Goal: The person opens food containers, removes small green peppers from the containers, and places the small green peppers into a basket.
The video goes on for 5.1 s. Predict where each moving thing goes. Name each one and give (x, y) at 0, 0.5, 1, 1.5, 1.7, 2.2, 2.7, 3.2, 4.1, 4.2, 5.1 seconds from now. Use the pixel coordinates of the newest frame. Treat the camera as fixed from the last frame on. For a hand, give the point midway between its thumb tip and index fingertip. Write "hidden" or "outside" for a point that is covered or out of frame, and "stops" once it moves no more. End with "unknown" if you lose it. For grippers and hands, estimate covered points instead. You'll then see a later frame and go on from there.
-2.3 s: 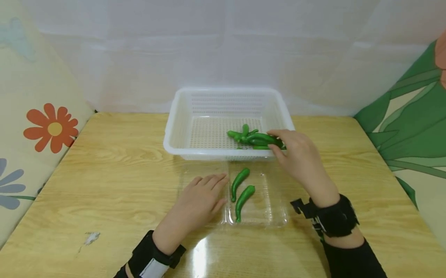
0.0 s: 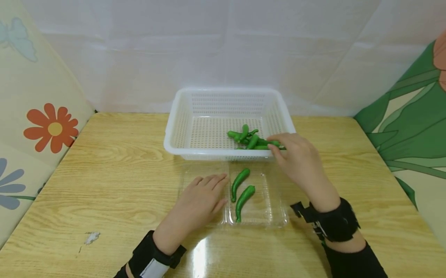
right hand: (278, 144) (271, 155) (262, 170) (258, 179) (256, 182) (256, 189) (259, 191) (261, 197) (256, 198) stops

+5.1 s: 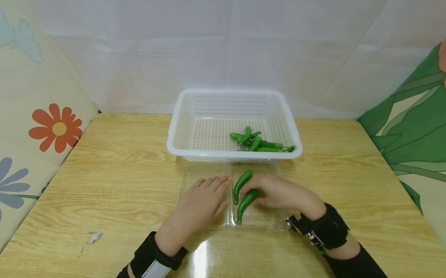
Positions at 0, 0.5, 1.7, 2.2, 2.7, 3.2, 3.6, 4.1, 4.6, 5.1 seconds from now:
small green pepper: (245, 202) (245, 205) (247, 201) (249, 198) (252, 194) (252, 176) (254, 167) (254, 162) (258, 153) (266, 144)
right hand: (257, 200) (259, 199) (263, 197) (264, 195) (266, 192) (268, 178) (270, 169) (271, 164) (275, 154) (283, 146)

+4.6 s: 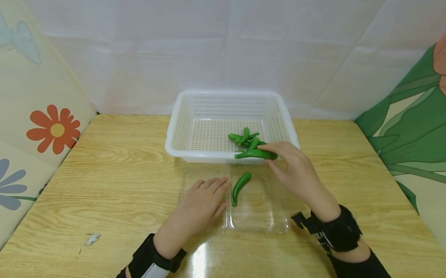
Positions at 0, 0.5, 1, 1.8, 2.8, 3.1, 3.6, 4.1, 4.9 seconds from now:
small green pepper: (256, 154) (264, 145) (270, 139) (270, 140) (267, 149) stops
right hand: (273, 155) (280, 147) (288, 141) (286, 143) (285, 143) (286, 143) (285, 144) (281, 151) (259, 178)

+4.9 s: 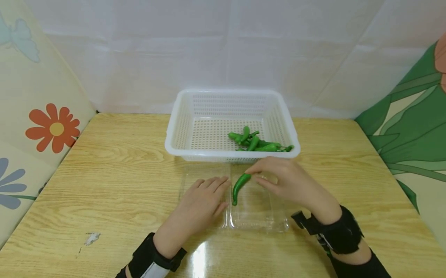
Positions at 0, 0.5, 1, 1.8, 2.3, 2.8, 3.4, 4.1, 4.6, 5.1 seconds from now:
small green pepper: (238, 185) (238, 185) (238, 185) (241, 191) (243, 191) (245, 190) (243, 184) (252, 152) (261, 142) (267, 140)
right hand: (259, 177) (257, 183) (254, 184) (254, 185) (256, 185) (257, 183) (258, 179) (271, 152) (280, 142) (285, 139)

